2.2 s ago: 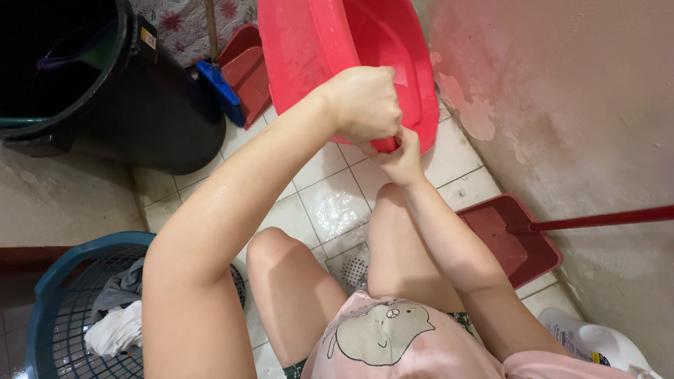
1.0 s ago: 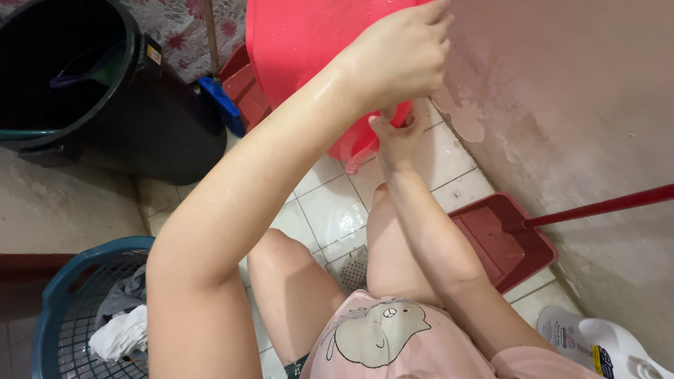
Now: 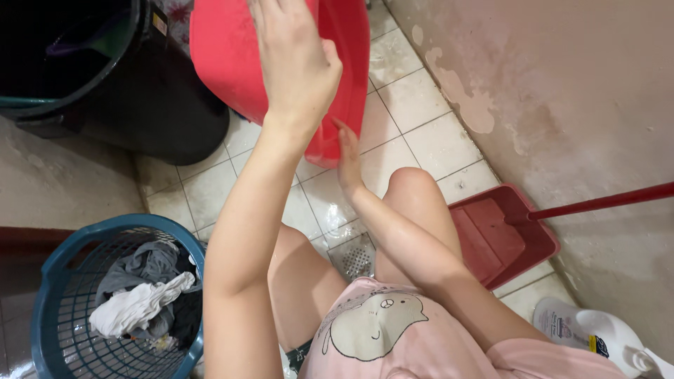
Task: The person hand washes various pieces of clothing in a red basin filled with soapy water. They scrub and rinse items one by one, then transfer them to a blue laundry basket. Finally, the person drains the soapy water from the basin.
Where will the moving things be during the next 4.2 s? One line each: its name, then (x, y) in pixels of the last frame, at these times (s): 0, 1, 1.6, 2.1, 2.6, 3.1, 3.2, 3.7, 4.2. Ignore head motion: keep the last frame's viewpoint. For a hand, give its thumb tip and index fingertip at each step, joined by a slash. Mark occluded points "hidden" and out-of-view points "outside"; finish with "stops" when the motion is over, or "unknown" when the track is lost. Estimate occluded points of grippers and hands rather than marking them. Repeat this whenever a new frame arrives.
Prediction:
red plastic basin: (284, 58) (310, 53) (429, 56) (456, 64) (450, 64) (461, 30) (474, 15) (459, 29) (463, 16)
left hand: (316, 46)/(299, 2) (260, 177)/(234, 176) (331, 172)/(307, 165) (324, 171)/(305, 162) (328, 169)/(312, 159) (324, 170)/(310, 159) (322, 170)/(309, 159) (331, 161)/(319, 151) (329, 160)/(318, 149)
right hand: (341, 134)/(335, 121) (415, 75)/(442, 65) (480, 75)/(504, 69) (502, 85)/(529, 80) (473, 106)/(515, 96) (484, 95)/(525, 69) (489, 89)/(529, 63) (466, 104)/(512, 91) (453, 95)/(512, 79)

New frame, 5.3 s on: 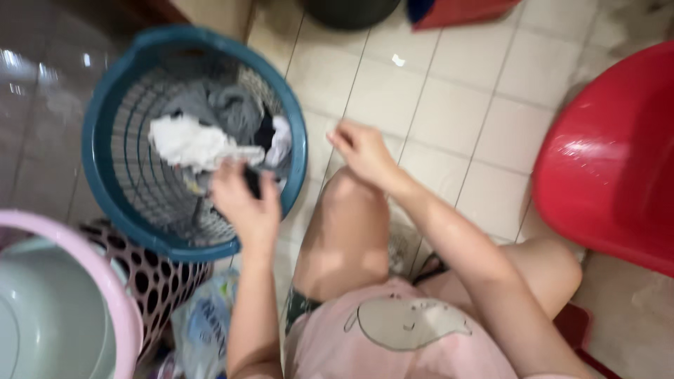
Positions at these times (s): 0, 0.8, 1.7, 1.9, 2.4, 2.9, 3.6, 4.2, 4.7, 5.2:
blue laundry basket with clothes: (195, 144) (202, 139) (174, 138) (174, 139) (157, 125) (156, 130) stops
left hand: (266, 175)/(239, 161) (105, 129)/(54, 128) (185, 107)/(143, 80) (284, 160)/(252, 149) (248, 89)/(227, 97) (241, 97)/(229, 104) (237, 95)/(225, 103) (230, 93)/(224, 97) unknown
right hand: (329, 137)/(338, 138) (308, 114)/(314, 87) (299, 148)/(285, 98) (303, 143)/(289, 98) (332, 125)/(328, 101) (327, 132)/(321, 119) (326, 135)/(320, 126) (325, 142)/(321, 137) (326, 145)/(323, 139) (334, 145)/(328, 128)

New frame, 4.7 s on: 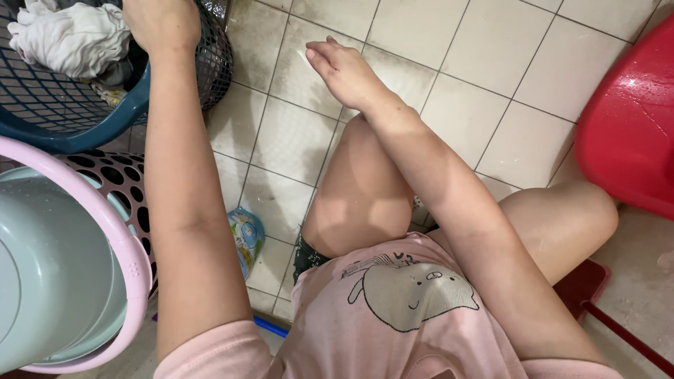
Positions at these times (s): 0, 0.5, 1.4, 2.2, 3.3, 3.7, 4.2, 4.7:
blue laundry basket with clothes: (91, 44) (93, 45) (92, 40) (99, 12) outside outside outside outside
right hand: (310, 53)/(308, 47) (317, 50)/(308, 27) (339, 83)/(330, 70) (359, 79)/(353, 54) outside (359, 20)/outside (255, 15)/(238, 7) (375, 20)/outside

